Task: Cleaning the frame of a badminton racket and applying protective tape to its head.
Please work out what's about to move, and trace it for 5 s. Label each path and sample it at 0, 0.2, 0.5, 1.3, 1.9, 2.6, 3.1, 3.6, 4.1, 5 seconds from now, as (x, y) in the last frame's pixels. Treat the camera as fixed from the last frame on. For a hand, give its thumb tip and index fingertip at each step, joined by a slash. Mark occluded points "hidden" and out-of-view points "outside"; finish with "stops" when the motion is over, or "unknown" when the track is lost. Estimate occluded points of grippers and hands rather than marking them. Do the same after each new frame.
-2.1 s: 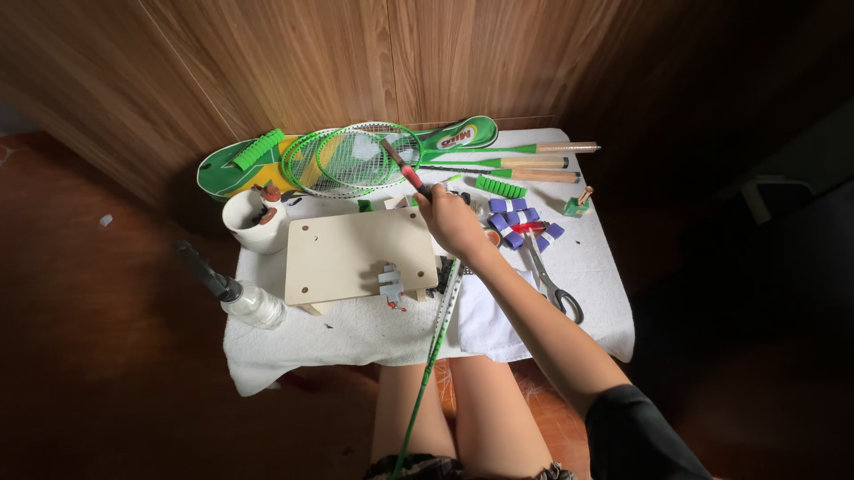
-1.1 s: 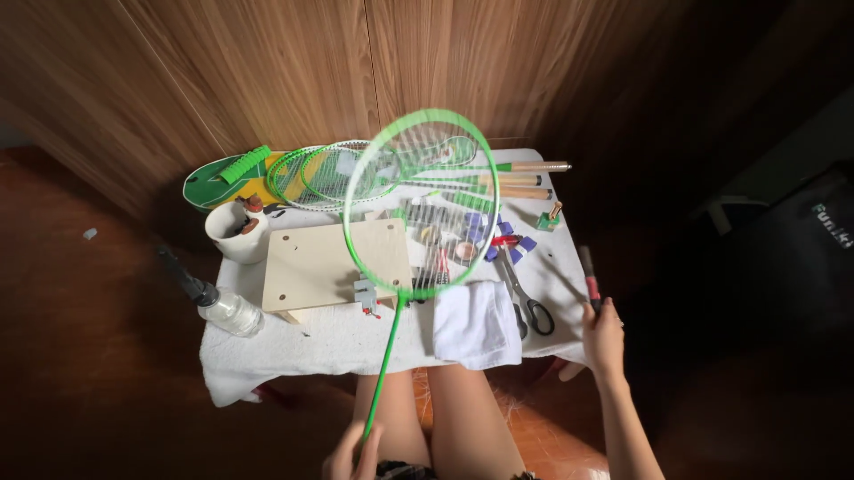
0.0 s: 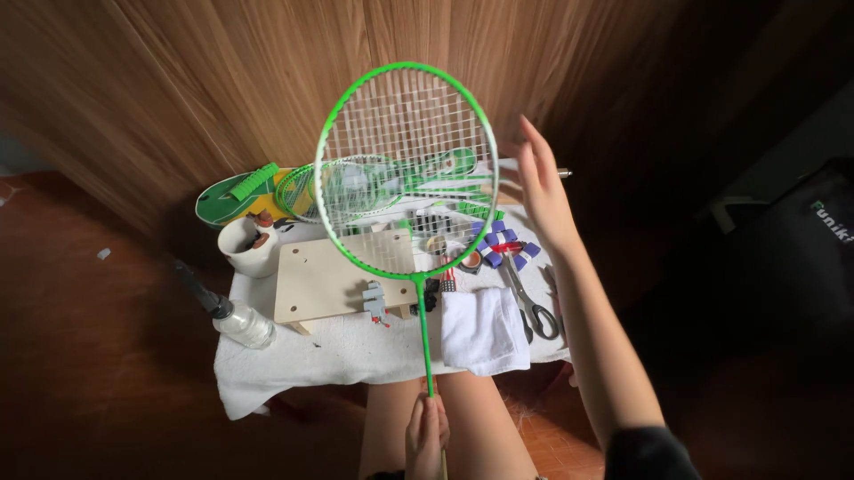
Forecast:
green and white badminton racket: (419, 279) (422, 283) (418, 289) (409, 297) (410, 288) (407, 300) (424, 306) (432, 261) (438, 201) (393, 217)
left hand: (427, 400)/(443, 413) (412, 385)/(424, 385) (278, 217)/(280, 179) (298, 145)/(327, 142) (297, 130)/(330, 122) (369, 71)/(361, 94) (385, 84)/(375, 114) (314, 215)/(308, 190) (449, 436)/(447, 426) (419, 409)/(414, 430)
right hand: (527, 159)/(529, 129) (488, 120)/(466, 101) (483, 122)/(450, 111) (467, 135)/(454, 103) (484, 220)/(462, 192) (422, 390)/(406, 389) (437, 384)/(432, 400) (436, 344)/(420, 344) (446, 282)/(429, 279) (556, 322)/(573, 309)

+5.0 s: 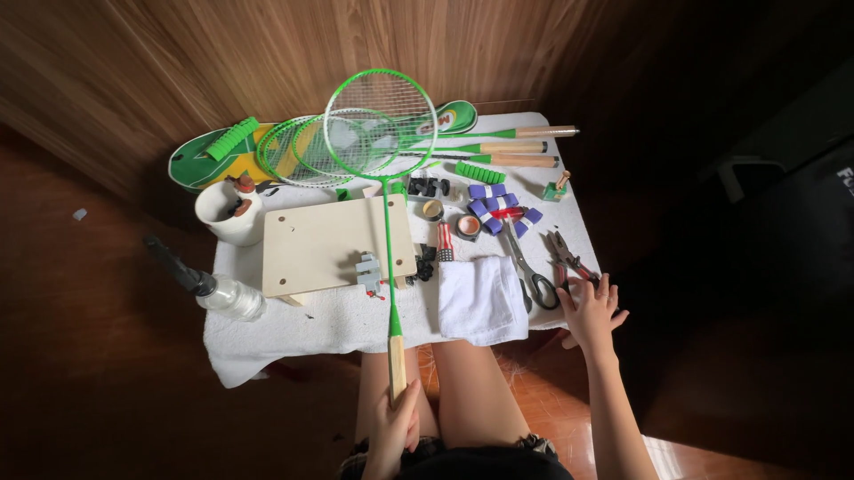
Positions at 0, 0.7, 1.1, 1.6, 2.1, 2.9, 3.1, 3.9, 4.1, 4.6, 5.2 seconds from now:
folded white cloth: (482, 300) (482, 300) (481, 301) (486, 270) (393, 353) (27, 339) (154, 292) (227, 272) stops
left hand: (416, 384)/(410, 405) (420, 381)/(409, 413) (419, 382)/(421, 403) (414, 382)/(416, 379) (371, 364)/(365, 328) (32, 374)/(58, 353) (120, 315)/(124, 290) (177, 289)/(172, 278) (177, 332)/(157, 323) (275, 403)/(260, 398) (331, 366)/(339, 356)
right hand: (558, 292)/(575, 279) (550, 288)/(566, 273) (473, 281)/(473, 246) (472, 278)/(467, 260) (418, 337)/(406, 321) (555, 355)/(540, 337) (571, 361)/(554, 344) (559, 355)/(543, 341) (534, 346)/(520, 334) (497, 240)/(478, 226) (483, 249)/(483, 239)

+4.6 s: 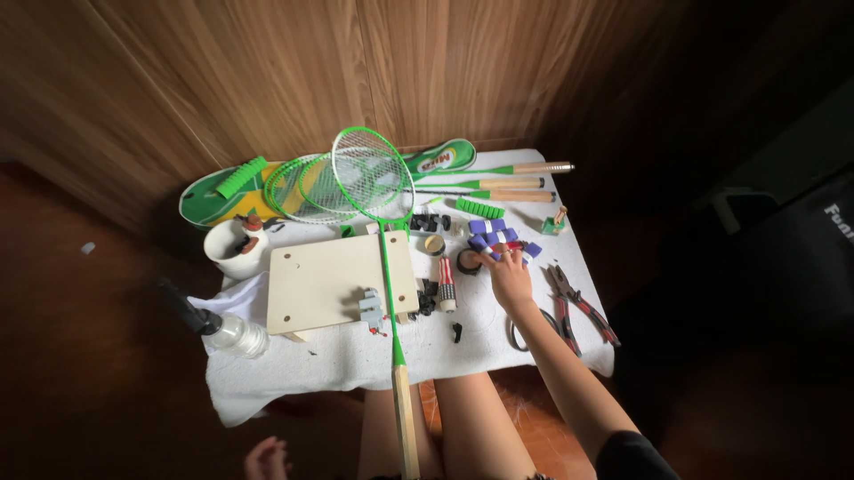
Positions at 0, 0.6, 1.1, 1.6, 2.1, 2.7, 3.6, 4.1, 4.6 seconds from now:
green and white badminton racket: (382, 225) (382, 225) (378, 221) (396, 234) (401, 238) (419, 278) (414, 287) (390, 299) (406, 302)
roll of black tape: (468, 261) (478, 262) (510, 331) (528, 367) (525, 387) (527, 369) (441, 328) (429, 338) (422, 342)
left hand: (275, 439)/(261, 434) (334, 398)/(342, 388) (400, 334)/(411, 339) (430, 400)/(428, 357) (424, 404)/(430, 341) (420, 343)/(438, 341) (414, 325)/(417, 321) (392, 328)/(408, 336) (405, 330)/(418, 315)
right hand: (496, 269)/(478, 256) (483, 278)/(483, 268) (519, 334)/(515, 338) (548, 353)/(522, 354) (547, 365)/(522, 363) (554, 347)/(527, 346) (470, 309)/(452, 311) (463, 326)/(448, 323) (453, 328)/(436, 321)

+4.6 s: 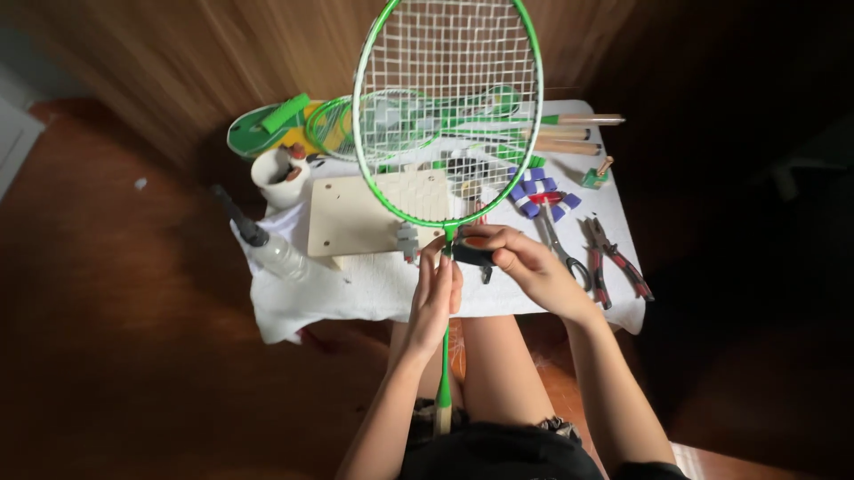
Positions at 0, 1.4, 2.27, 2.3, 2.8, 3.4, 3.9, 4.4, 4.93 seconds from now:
green and white badminton racket: (450, 227) (448, 234) (451, 235) (452, 235) (444, 238) (437, 253) (447, 255) (435, 247) (415, 220)
roll of black tape: (474, 251) (472, 254) (476, 251) (476, 251) (476, 267) (474, 269) (487, 261) stops
left hand: (445, 256)/(457, 245) (442, 259)/(450, 234) (448, 259)/(463, 240) (447, 259)/(463, 240) (454, 280)/(453, 286) (433, 281)/(450, 300) (440, 283)/(450, 310) (443, 281)/(441, 261) (422, 258)/(428, 244)
right hand: (496, 254)/(477, 249) (487, 259)/(470, 257) (483, 256)/(483, 253) (482, 256)/(483, 253) (487, 283)/(488, 270) (476, 297)/(480, 271) (480, 280)/(483, 252) (482, 281)/(484, 252) (493, 284)/(496, 260)

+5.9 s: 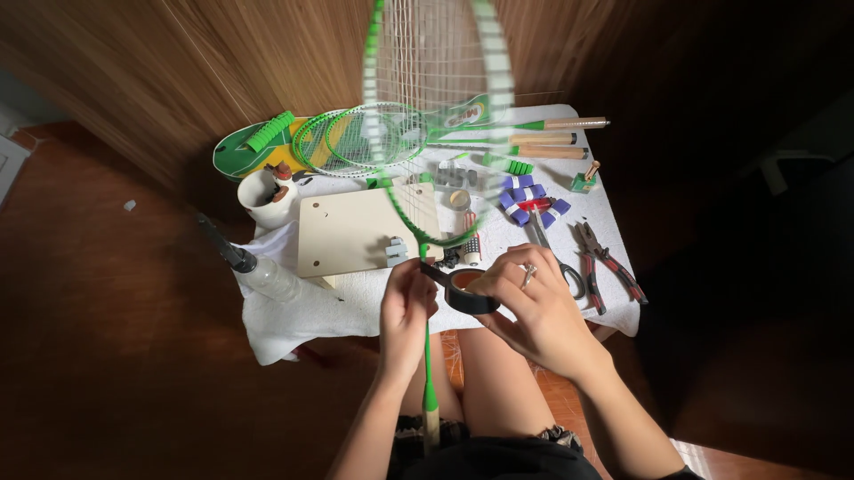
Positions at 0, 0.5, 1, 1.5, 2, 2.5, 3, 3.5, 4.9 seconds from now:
green and white badminton racket: (423, 243) (426, 240) (420, 251) (400, 253) (412, 240) (412, 240) (414, 242) (414, 244) (414, 250)
roll of black tape: (471, 292) (494, 281) (478, 267) (473, 275) (472, 271) (473, 270) (484, 281) (491, 275) (419, 329)
left hand: (422, 278)/(430, 266) (432, 282)/(432, 270) (417, 286)/(427, 276) (413, 296)/(421, 305) (405, 279)/(425, 296) (423, 285)/(422, 298) (433, 285)/(418, 296) (429, 284)/(422, 293) (419, 285)/(409, 280)
right hand: (482, 312)/(474, 282) (506, 304)/(495, 272) (484, 285)/(482, 258) (474, 295)/(464, 264) (472, 293)/(463, 261) (475, 290)/(472, 261) (481, 303)/(475, 270) (483, 299)/(490, 270) (442, 379)/(416, 326)

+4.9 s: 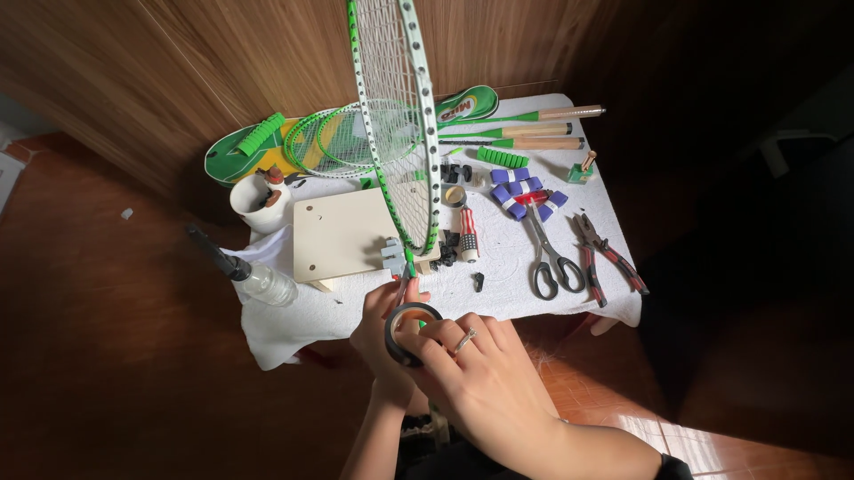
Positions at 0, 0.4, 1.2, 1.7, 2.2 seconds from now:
green and white badminton racket: (408, 252) (402, 254) (398, 256) (398, 260) (398, 272)
roll of black tape: (414, 333) (410, 336) (409, 335) (404, 341) (379, 358)
left hand: (415, 287)/(405, 283) (421, 283)/(406, 283) (411, 283)/(396, 278) (412, 290)/(400, 282) (386, 301)/(380, 291)
right hand: (439, 383)/(409, 331) (436, 384)/(406, 333) (431, 383)/(403, 333) (428, 386)/(397, 337) (422, 339)/(430, 312)

